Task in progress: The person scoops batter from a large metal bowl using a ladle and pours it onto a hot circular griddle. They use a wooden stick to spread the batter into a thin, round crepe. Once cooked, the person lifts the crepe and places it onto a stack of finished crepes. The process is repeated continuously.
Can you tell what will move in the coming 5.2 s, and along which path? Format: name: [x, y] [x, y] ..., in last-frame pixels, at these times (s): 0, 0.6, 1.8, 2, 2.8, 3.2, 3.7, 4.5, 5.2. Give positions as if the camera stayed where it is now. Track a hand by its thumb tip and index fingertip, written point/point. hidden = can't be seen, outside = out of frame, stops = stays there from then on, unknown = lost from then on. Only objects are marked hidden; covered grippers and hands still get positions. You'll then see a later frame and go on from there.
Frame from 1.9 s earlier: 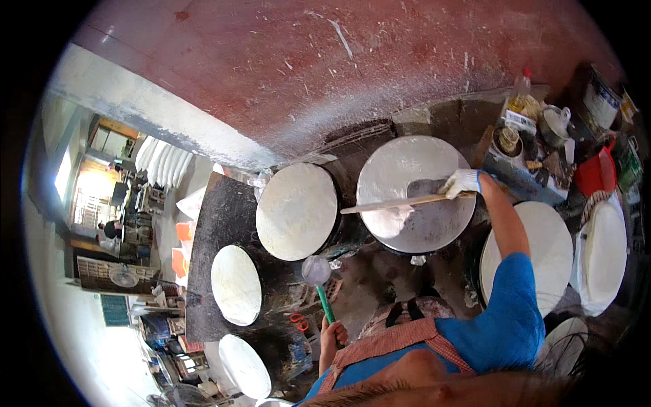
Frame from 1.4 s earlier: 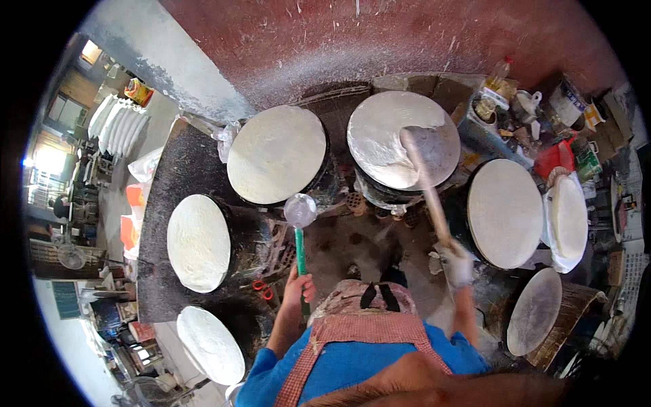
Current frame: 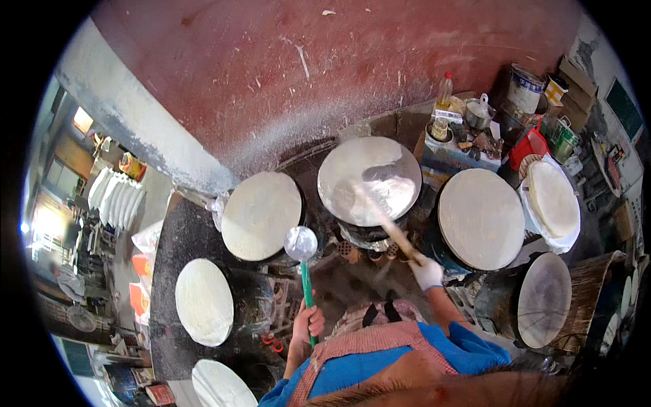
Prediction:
green-handled metal ladle: [306, 278] [311, 273] [309, 253] [321, 230] [336, 263] [310, 289] [308, 322] outside outside
flat wooden spreading stick: [386, 222] [403, 154] [392, 190] [391, 196] [358, 209] [356, 201] [346, 266] outside outside
left hand: [313, 309]/[312, 292] [319, 303]/[317, 288] [317, 275]/[316, 268] [332, 249]/[328, 241] [337, 283]/[345, 275] [318, 308]/[320, 299] [320, 335]/[321, 329] outside outside
right hand: [413, 256]/[416, 250] [416, 181]/[419, 180] [424, 220]/[427, 216] [423, 230]/[427, 227] [408, 258]/[413, 249] [394, 227]/[399, 221] [406, 283]/[404, 280] [313, 390]/[307, 385] outside

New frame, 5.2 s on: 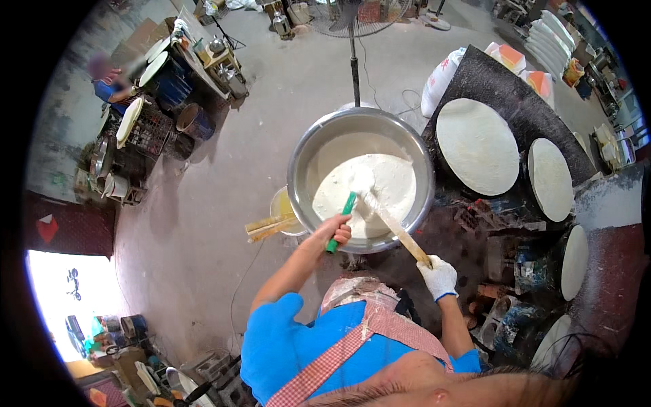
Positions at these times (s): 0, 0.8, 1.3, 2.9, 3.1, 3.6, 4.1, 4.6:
green-handled metal ladle: [349, 206] [335, 137] [374, 160] outside outside outside [443, 404] [448, 404]
flat wooden spreading stick: [395, 227] [402, 152] [419, 206] outside outside outside outside outside
left hand: [347, 214]/[349, 216] [331, 161]/[334, 157] [364, 177]/[372, 171] outside outside [432, 405]/outside [439, 394]/[447, 399] [439, 397]/[450, 396]
right hand: [421, 263]/[427, 259] [433, 218]/[433, 213] [434, 259]/[439, 259] outside outside outside outside outside

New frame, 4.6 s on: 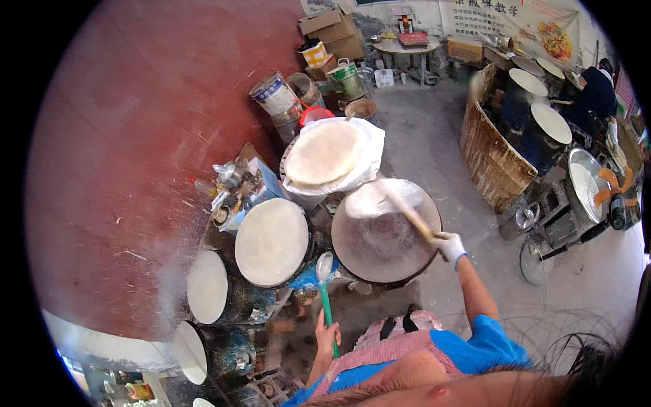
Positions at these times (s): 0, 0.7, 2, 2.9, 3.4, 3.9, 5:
green-handled metal ladle: [325, 299] [322, 315] [317, 334] [316, 352] [302, 354] [302, 359] [332, 340]
flat wooden spreading stick: [409, 213] [388, 221] [386, 244] [417, 257] [380, 278] [411, 268] [430, 259]
left hand: [338, 324]/[323, 308] [339, 335]/[330, 325] [338, 351]/[327, 342] [336, 370]/[325, 360] [316, 376]/[309, 361] [317, 379]/[310, 362] [344, 363]/[339, 347]
right hand: [426, 244]/[427, 238] [430, 239]/[427, 233] [434, 232]/[424, 225] [474, 245]/[466, 240] [409, 315]/[413, 309] [432, 306]/[435, 299] [447, 303]/[450, 295]

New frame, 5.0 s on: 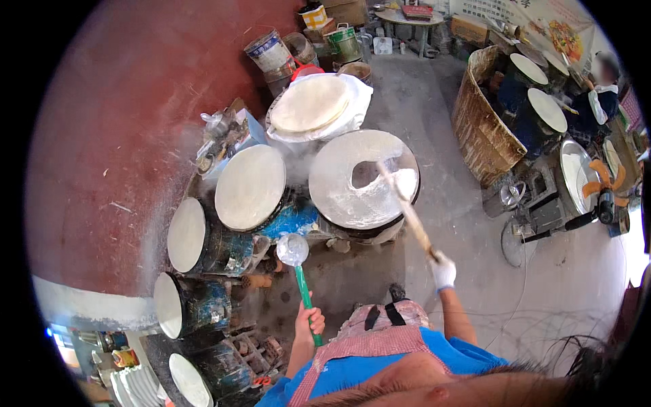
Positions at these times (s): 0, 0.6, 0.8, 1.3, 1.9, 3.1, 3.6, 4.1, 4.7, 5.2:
green-handled metal ladle: [302, 284] [304, 285] [294, 289] [293, 287] [302, 241] [307, 263] [258, 308] [231, 345] [261, 383] [268, 396]
flat wooden spreading stick: [407, 210] [378, 172] [401, 176] [375, 196] [406, 180] [411, 204] [262, 207] [195, 279] [209, 396] outside
left hand: [313, 310]/[309, 292] [314, 308]/[311, 293] [307, 311]/[303, 296] [302, 309]/[299, 295] [311, 259]/[310, 248] [311, 281]/[317, 271] [268, 318]/[269, 311] [239, 346]/[239, 343] [268, 379]/[263, 376] [276, 395]/[275, 393]
right hand: [423, 257]/[426, 251] [409, 208]/[410, 203] [412, 220]/[413, 215] [406, 237]/[407, 231] [428, 219]/[431, 215] [433, 248]/[438, 240] [312, 228]/[314, 220] [232, 278]/[231, 270] [217, 367]/[214, 363] [219, 394]/[216, 391]

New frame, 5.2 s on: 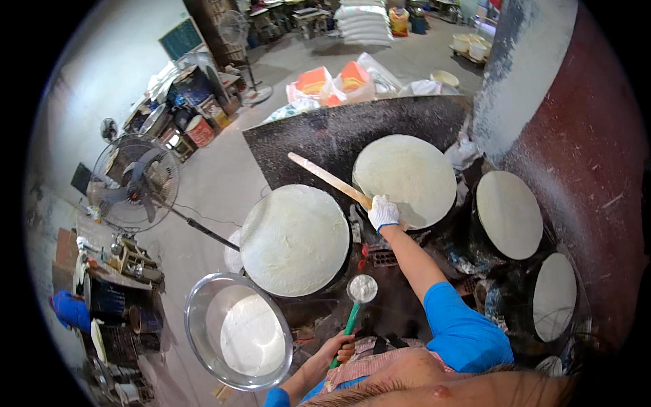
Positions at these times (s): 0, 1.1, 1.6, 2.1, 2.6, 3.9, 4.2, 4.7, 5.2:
green-handled metal ladle: [353, 316] [371, 309] [455, 344] [492, 375] [496, 389] [473, 361] [476, 365] [483, 366] [476, 366]
flat wooden spreading stick: [332, 180] [558, 113] hidden hidden outside [573, 349] [568, 347] [569, 351] [568, 353]
thin round crepe: [405, 181] [502, 154] [581, 348] outside outside outside stops
left hand: [352, 336]/[354, 331] [361, 326]/[363, 325] [439, 346]/[445, 351] [482, 374]/[480, 381] [485, 395]/[485, 397] [460, 370]/[465, 369] [463, 376]/[467, 374] [472, 377]/[475, 373] [466, 376]/[468, 373]
right hand: [373, 206]/[378, 204] [536, 162]/[537, 163] [580, 381]/[581, 379] outside outside [547, 386]/[548, 386] [549, 380]/[551, 379] [549, 384]/[550, 385] [549, 391]/[548, 391]

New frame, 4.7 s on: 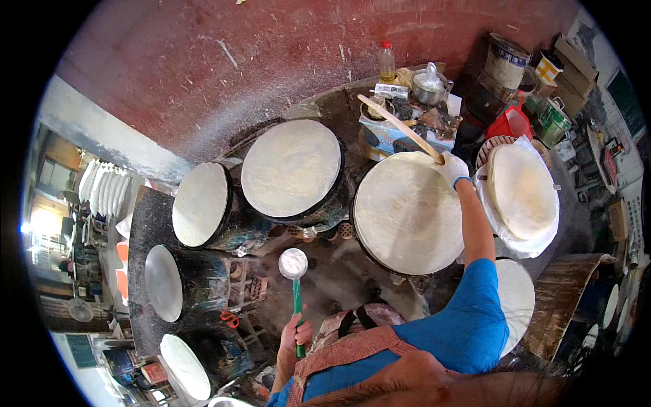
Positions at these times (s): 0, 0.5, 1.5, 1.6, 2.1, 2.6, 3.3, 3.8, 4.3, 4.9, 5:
green-handled metal ladle: [297, 296] [295, 301] [289, 299] [295, 296] [322, 288] [313, 296] [315, 298] [292, 326] outside outside outside
flat wooden spreading stick: [402, 128] [398, 134] [505, 95] [537, 85] [491, 149] [496, 175] [517, 174] [417, 137] [225, 382] outside outside
thin round crepe: [411, 213] [411, 215] [479, 241] [519, 227] [536, 197] [524, 192] [520, 190] hidden hidden hidden hidden
left hand: [296, 315]/[303, 306] [294, 319]/[301, 310] [285, 313]/[292, 308] [290, 310]/[298, 305] [315, 304]/[324, 299] [307, 314]/[315, 309] [309, 316]/[319, 309] [298, 332]/[300, 346] outside outside outside
right hand: [440, 163]/[443, 161] [448, 167]/[449, 168] [544, 173]/[545, 170] [569, 162]/[569, 162] [532, 207]/[535, 204] [519, 221]/[520, 221] [525, 224]/[524, 222] [453, 197]/[459, 187] [234, 363]/[230, 356] [243, 404]/[239, 399] outside

